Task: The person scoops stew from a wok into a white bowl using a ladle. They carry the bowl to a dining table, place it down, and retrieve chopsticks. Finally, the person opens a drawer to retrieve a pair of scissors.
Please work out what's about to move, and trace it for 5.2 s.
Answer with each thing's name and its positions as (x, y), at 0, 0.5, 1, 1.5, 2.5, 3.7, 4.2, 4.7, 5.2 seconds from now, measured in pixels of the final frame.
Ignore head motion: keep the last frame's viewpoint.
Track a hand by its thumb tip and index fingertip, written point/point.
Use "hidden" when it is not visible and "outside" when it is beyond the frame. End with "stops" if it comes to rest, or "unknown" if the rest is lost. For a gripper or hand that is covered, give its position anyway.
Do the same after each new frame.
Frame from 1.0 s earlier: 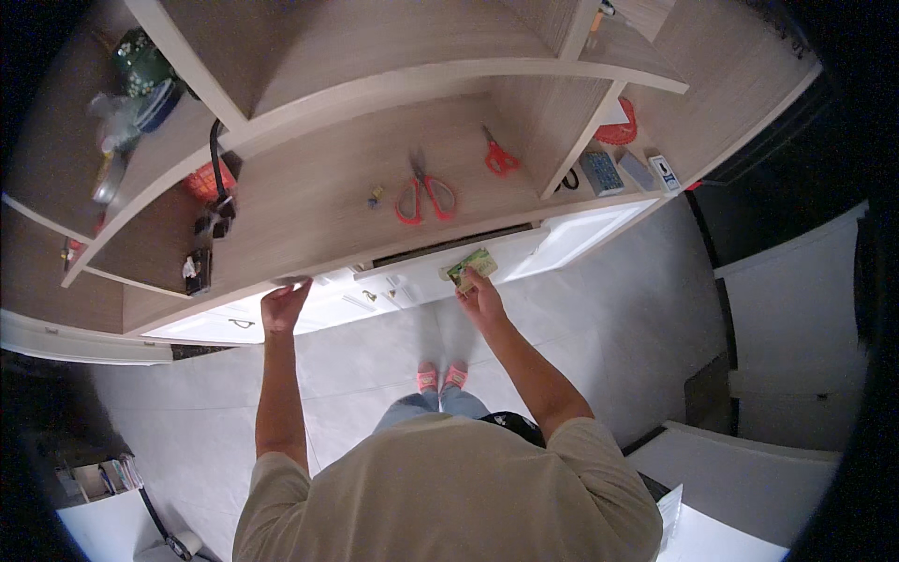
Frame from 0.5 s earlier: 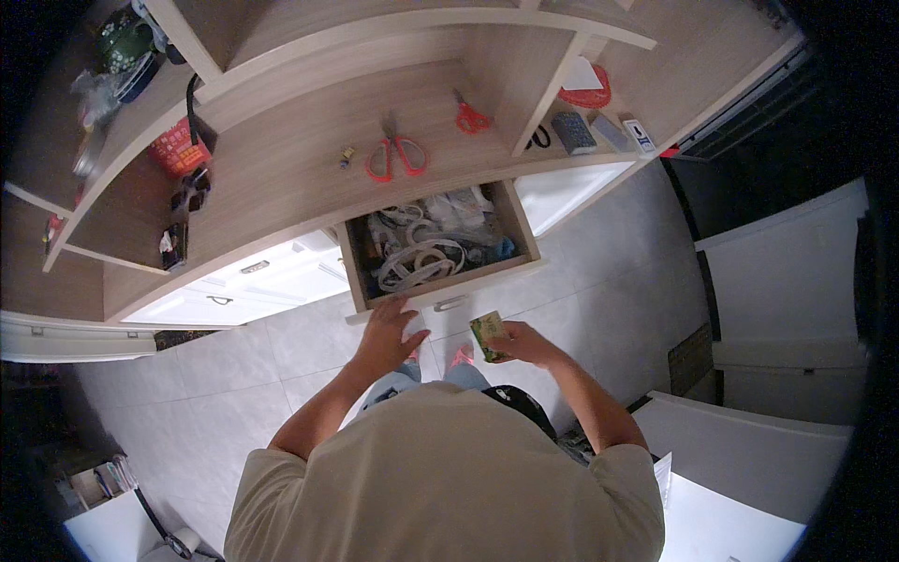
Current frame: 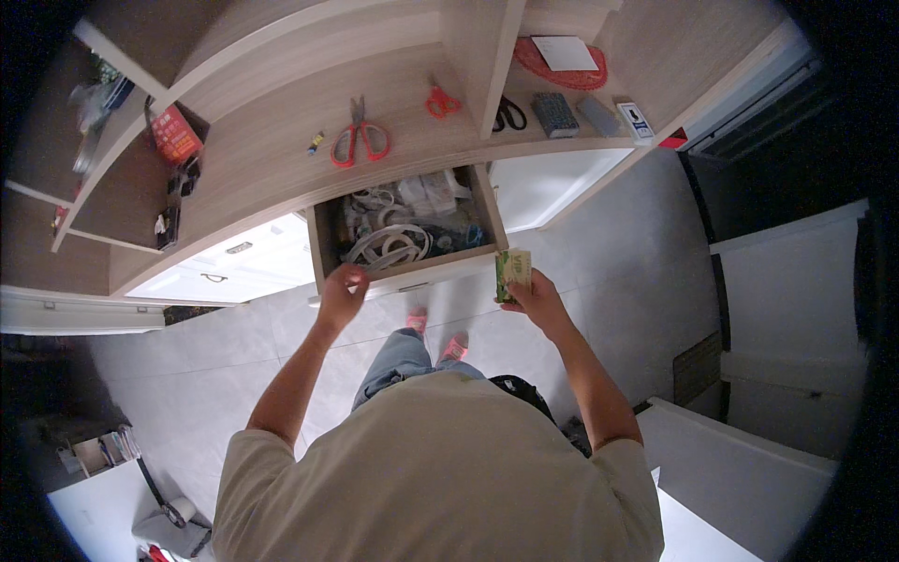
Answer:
small green box: (513, 274) (516, 258) (494, 258) hidden hidden hidden hidden hidden hidden
coiled white and black strap: (389, 247) (389, 247) (389, 247) (389, 247) (389, 247) (375, 235) (331, 222) (301, 219) (405, 212)
clear plastic bag: (428, 195) (428, 195) (447, 190) (448, 186) (444, 187) (431, 193) stops
left hand: (365, 279)/(362, 274) (402, 210)/(396, 203) (425, 186)/(430, 187) (423, 192)/(431, 182) (415, 179)/(430, 181) (361, 235)/(363, 230) (306, 235)/(305, 223) (287, 243)/(282, 227) (411, 255)/(404, 228)
right hand: (510, 282)/(506, 277) (515, 263)/(515, 259) (498, 266)/(496, 260) (450, 214)/(447, 210) (445, 226)/(447, 216) (451, 249)/(446, 238) (368, 244)/(372, 232) (347, 227)/(347, 215) (422, 206)/(420, 204)

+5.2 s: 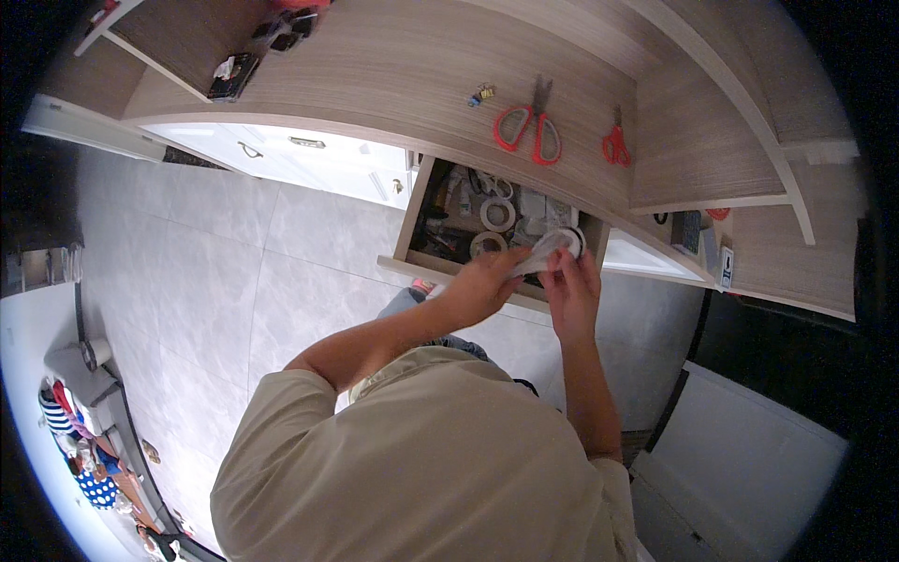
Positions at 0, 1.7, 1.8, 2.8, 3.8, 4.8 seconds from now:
wooden drawer with white front: (499, 239) (499, 239) (499, 239) (501, 233) (508, 200) (508, 200)
small red scissors: (615, 140) (615, 140) (615, 140) (615, 140) (595, 145) (624, 246)
left hand: (516, 280)/(525, 252) (526, 281)/(527, 273) (524, 281)/(524, 272) (501, 214)/(519, 191) (468, 229)/(471, 230) (520, 141)/(546, 114)
right hand: (568, 254)/(564, 249) (536, 291)/(531, 286) (532, 289)/(527, 286) (522, 286)/(511, 276) (587, 167)/(591, 158) (651, 247)/(633, 244)

